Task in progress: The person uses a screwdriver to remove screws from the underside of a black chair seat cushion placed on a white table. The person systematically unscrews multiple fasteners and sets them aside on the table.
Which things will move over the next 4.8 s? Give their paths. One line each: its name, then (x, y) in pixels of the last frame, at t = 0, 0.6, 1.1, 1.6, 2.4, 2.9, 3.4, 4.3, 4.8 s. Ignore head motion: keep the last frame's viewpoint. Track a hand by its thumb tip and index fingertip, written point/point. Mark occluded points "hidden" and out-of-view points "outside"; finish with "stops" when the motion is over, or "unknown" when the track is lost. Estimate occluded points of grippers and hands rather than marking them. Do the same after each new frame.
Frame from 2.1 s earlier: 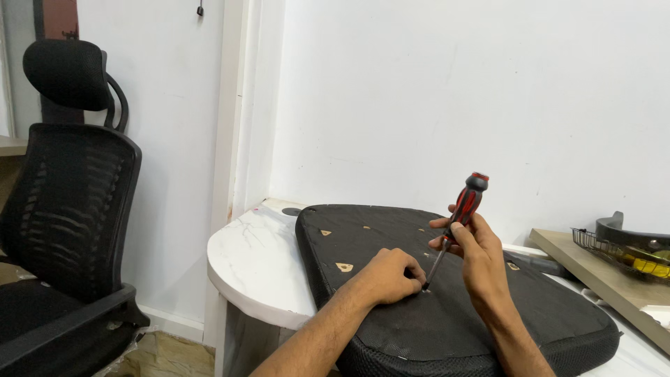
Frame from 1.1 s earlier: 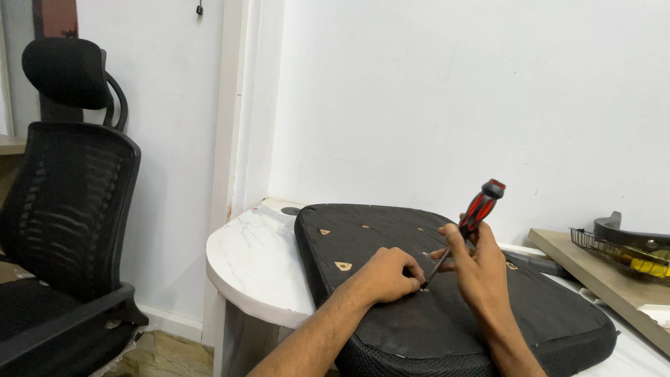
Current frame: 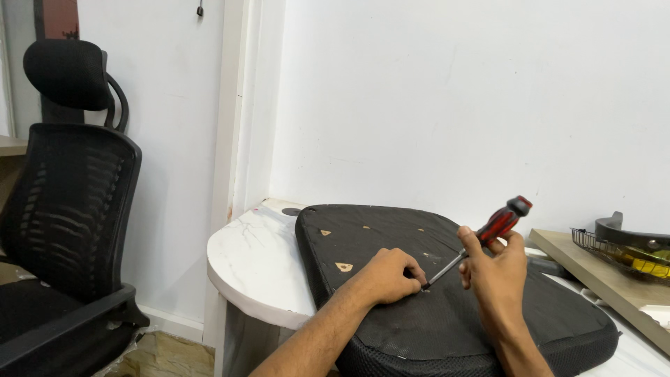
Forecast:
red and black screwdriver: (486, 235) (469, 224) (484, 232) (477, 225) (484, 233) (486, 234) (477, 226) (476, 226) (482, 230)
right hand: (467, 233)/(485, 233) (458, 232)/(474, 230) (464, 233)/(483, 231) (468, 230)/(472, 220) (466, 240)/(488, 238) (472, 234)/(483, 228) (462, 237)/(480, 231) (470, 235)/(474, 222) (467, 235)/(486, 228)

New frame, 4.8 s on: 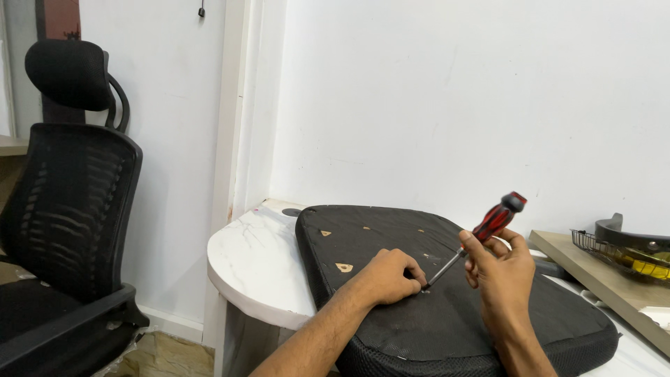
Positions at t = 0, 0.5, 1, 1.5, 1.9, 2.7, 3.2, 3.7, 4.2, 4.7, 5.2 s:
left hand: (416, 287)/(422, 283) (416, 287)/(422, 283) (417, 286)/(422, 283) (419, 286)/(423, 281) (393, 257)/(416, 256) (414, 283)/(420, 278) (410, 287)/(421, 282) unknown
right hand: (467, 236)/(486, 229) (469, 235)/(472, 222) (465, 236)/(481, 227) (469, 237)/(478, 224) (472, 239)/(476, 224) (465, 239)/(482, 232) (472, 233)/(467, 228) (469, 238)/(484, 233) (475, 235)/(479, 223) (463, 239)/(482, 231) (473, 234)/(486, 228)

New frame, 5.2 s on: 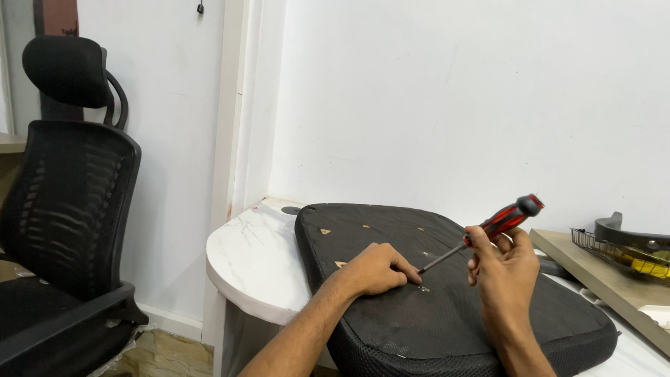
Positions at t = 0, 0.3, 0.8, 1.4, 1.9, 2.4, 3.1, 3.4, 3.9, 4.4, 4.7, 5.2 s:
red and black screwdriver: (487, 230) (480, 228) (610, 251) (637, 334) (640, 335) (629, 343) (579, 317) (559, 277) (448, 260) (435, 261) (441, 257) (495, 217)
black chair seat cushion: (439, 287) (439, 287) (439, 287) (439, 287) (439, 287) (439, 289) (411, 281) (412, 282) (419, 286) stops
small silver screw: hidden hidden hidden hidden hidden hidden hidden hidden hidden (421, 286) (417, 282) (412, 274)
left hand: (399, 281)/(419, 278) (399, 282)/(420, 279) (400, 283)/(419, 279) (401, 283)/(418, 280) (400, 276)/(415, 275) (336, 237)/(314, 242) (322, 253)/(310, 282) (332, 270)/(313, 303) (378, 289)/(346, 320) (413, 295)/(403, 272) (427, 281)/(418, 274) (411, 286)/(415, 271)
right hand: (474, 233)/(486, 227) (471, 230)/(483, 225) (596, 247)/(600, 246) (605, 336)/(631, 342) (614, 336)/(632, 348) (602, 341)/(612, 342) (557, 299)/(562, 303) (553, 291)/(561, 276) (422, 275)/(439, 278) (414, 279)/(432, 275) (417, 269)/(440, 270) (481, 205)/(485, 217)

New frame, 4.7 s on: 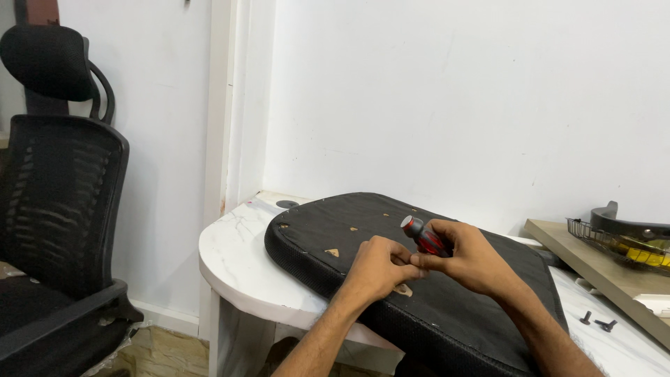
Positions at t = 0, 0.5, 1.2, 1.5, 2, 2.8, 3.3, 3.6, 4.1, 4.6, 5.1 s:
red and black screwdriver: (437, 247) (490, 206) (470, 207) (467, 206) (435, 202) (441, 201) (440, 201) (438, 200) (435, 200) (440, 200) (446, 203)
left hand: (422, 272)/(413, 265) (406, 277)/(410, 262) (412, 289)/(410, 279) (412, 289)/(407, 277) (415, 287)/(406, 283) (411, 281)/(405, 279) (411, 278)/(406, 289) (410, 279)/(406, 288) (412, 280)/(405, 290) (406, 293)/(403, 281) (409, 294)/(403, 284)
right hand: (412, 259)/(436, 260) (476, 194)/(480, 206) (456, 204)/(460, 208) (453, 206)/(456, 209) (429, 206)/(420, 198) (437, 203)/(431, 193) (435, 208)/(429, 190) (435, 208)/(425, 192) (438, 204)/(428, 192) (437, 204)/(434, 192) (434, 209)/(441, 193)

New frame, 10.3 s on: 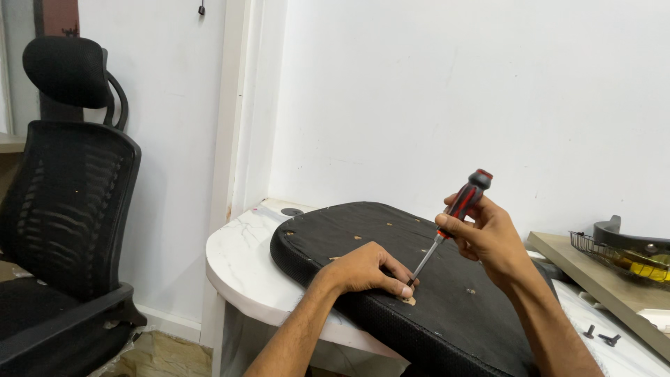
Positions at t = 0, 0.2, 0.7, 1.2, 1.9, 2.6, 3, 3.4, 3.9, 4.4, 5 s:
red and black screwdriver: (452, 220) (450, 222) (452, 221) (449, 222) (447, 220) (442, 216) (435, 218) (438, 216) (435, 219) (436, 219) (441, 220)
left hand: (408, 297)/(409, 291) (408, 299)/(409, 292) (407, 298)/(408, 291) (407, 300)/(409, 292) (407, 302)/(408, 291) (406, 296)/(406, 288) (403, 296)/(406, 290) (404, 287)/(408, 279) stops
right hand: (441, 222)/(447, 208) (447, 224)/(443, 206) (445, 220)/(456, 215) (443, 224)/(441, 208) (433, 229)/(438, 220) (431, 222)/(445, 214) (430, 223)/(433, 211) (426, 222)/(446, 216) (427, 226)/(428, 203) (420, 221)/(440, 211) (430, 223)/(444, 214)

